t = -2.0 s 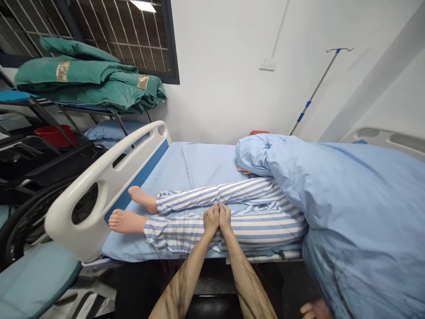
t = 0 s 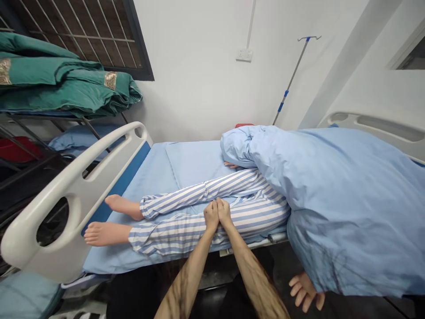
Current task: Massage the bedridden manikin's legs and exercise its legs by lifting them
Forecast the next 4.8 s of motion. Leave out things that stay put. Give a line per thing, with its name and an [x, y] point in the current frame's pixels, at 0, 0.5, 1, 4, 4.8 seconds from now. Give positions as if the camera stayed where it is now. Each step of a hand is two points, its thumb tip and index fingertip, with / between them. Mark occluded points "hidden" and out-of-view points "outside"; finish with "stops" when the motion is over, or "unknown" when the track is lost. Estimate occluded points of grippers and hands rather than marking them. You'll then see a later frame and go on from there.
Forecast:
left hand: [213, 200]/[217, 209] [216, 201]/[217, 211] [219, 200]/[221, 210] [232, 196]/[236, 206] unknown
right hand: [217, 198]/[217, 207] [221, 188]/[224, 199] [223, 198]/[224, 208] [243, 182]/[243, 195] [240, 193]/[242, 204]

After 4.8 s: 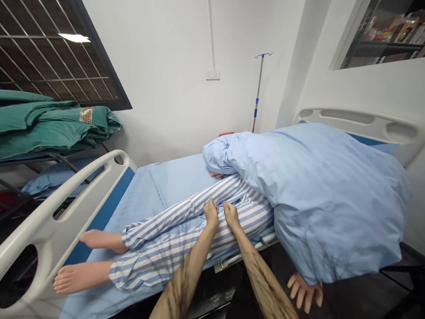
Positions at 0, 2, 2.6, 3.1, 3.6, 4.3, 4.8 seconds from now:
right hand: [223, 202]/[226, 212] [234, 198]/[233, 208] [230, 192]/[233, 202] [232, 202]/[232, 210] [236, 198]/[236, 208] [237, 198]/[239, 207] [238, 192]/[242, 202]

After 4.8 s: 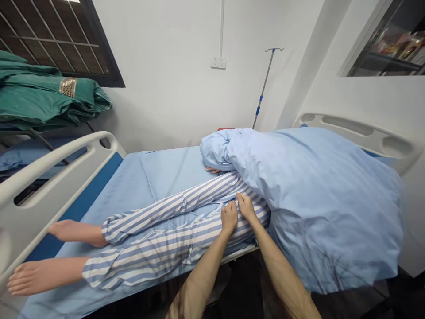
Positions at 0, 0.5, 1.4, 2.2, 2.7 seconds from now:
left hand: [232, 202]/[237, 210] [235, 201]/[238, 209] [238, 199]/[241, 204] [240, 199]/[244, 207] [247, 194]/[250, 202]
right hand: [237, 192]/[240, 202] [240, 196]/[241, 206] [243, 191]/[244, 202] [249, 192]/[249, 201] [252, 190]/[251, 200]

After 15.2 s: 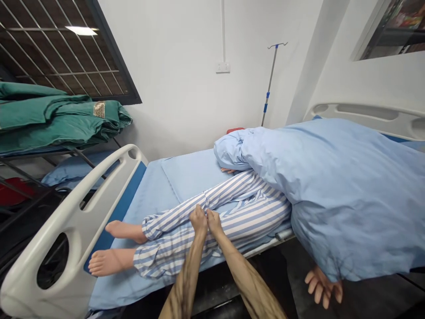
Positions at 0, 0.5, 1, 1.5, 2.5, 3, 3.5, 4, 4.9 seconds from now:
left hand: [197, 206]/[202, 217] [204, 213]/[207, 223] [206, 214]/[209, 224] [209, 200]/[211, 214] [217, 210]/[219, 220] [218, 210]/[223, 219] [219, 200]/[223, 211] [224, 207]/[227, 217] [225, 204]/[226, 215]
right hand: [207, 209]/[208, 220] [207, 201]/[210, 212] [210, 212]/[212, 222] [216, 206]/[217, 216] [221, 191]/[223, 203] [221, 207]/[221, 216] [227, 202]/[228, 212] [226, 199]/[229, 210] [230, 202]/[231, 212]

